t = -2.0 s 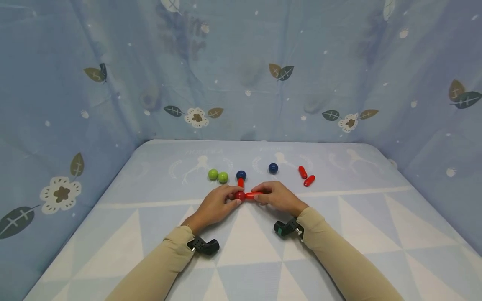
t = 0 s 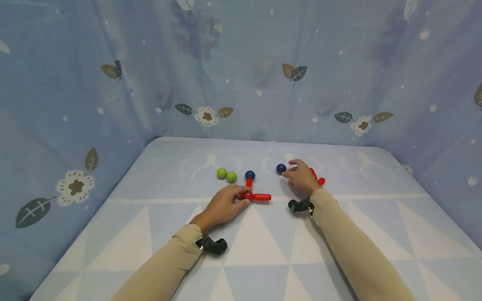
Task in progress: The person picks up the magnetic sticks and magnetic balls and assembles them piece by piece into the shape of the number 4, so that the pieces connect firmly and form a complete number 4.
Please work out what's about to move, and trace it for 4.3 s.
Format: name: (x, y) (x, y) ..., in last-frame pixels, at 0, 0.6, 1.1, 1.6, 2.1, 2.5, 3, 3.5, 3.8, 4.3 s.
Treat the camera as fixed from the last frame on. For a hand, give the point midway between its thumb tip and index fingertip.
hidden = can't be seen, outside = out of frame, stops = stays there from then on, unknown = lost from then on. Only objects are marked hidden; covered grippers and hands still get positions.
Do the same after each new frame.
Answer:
blue magnetic ball: (281, 169) (281, 169) (280, 170) (286, 174) (287, 186) (283, 192) (284, 193) stops
right hand: (284, 168) (278, 168) (276, 169) (282, 172) (283, 183) (279, 192) (278, 194) stops

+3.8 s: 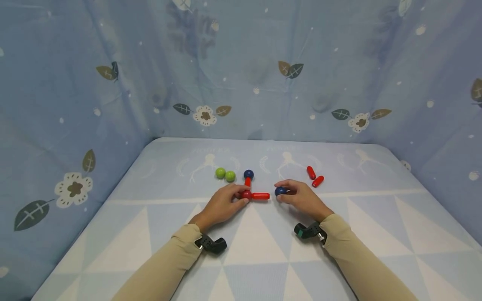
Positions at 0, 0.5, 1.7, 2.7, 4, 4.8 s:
right hand: (274, 193) (273, 194) (270, 195) (272, 195) (295, 180) (322, 174)

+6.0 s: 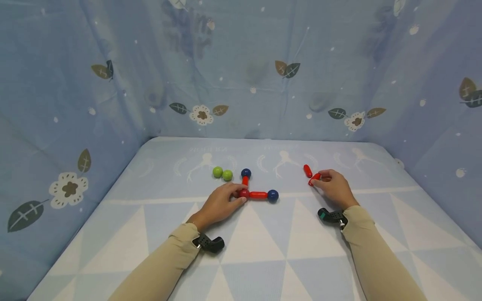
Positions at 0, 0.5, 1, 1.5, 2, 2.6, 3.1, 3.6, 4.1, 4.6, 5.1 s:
red magnetic stick: (315, 179) (314, 178) (307, 178) (294, 179) (289, 180) (281, 181) (279, 181) (275, 182) stops
right hand: (314, 178) (314, 178) (307, 175) (295, 175) (288, 176) (280, 178) (277, 178) (274, 179) stops

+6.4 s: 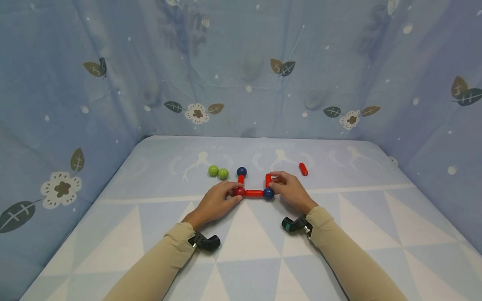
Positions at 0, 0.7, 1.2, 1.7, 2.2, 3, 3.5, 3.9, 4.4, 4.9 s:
left hand: (240, 193) (258, 191) (270, 194) (270, 193) (271, 193) (270, 193) (268, 193) (262, 189) (221, 165) (212, 169)
right hand: (268, 179) (271, 177) (273, 174) (273, 175) (273, 177) (273, 179) (272, 180) (269, 182) (265, 187) (264, 189)

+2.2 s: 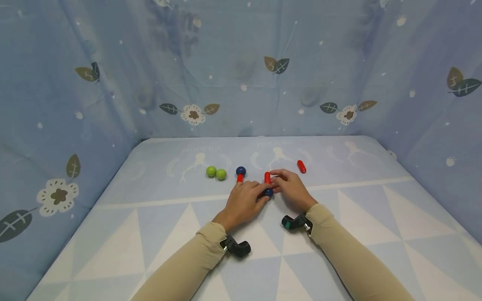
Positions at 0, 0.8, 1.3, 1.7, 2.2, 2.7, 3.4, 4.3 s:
left hand: (268, 192) (268, 192) (266, 192) (259, 188) (218, 165) (209, 170) (210, 171) (213, 161)
right hand: (270, 176) (270, 178) (269, 179) (266, 181) (262, 186) stops

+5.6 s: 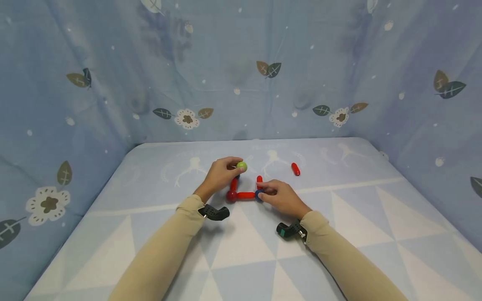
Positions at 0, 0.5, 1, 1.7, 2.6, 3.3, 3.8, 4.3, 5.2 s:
green magnetic ball: (242, 166) (247, 166) (252, 170) (256, 170) stops
left hand: (241, 165) (246, 164) (252, 167) (255, 167) (256, 169) (228, 173) (231, 193) (234, 192) (234, 189)
right hand: (255, 191) (255, 190) (255, 190) (255, 190) (255, 190) (255, 191) (256, 190) (270, 179) (295, 165)

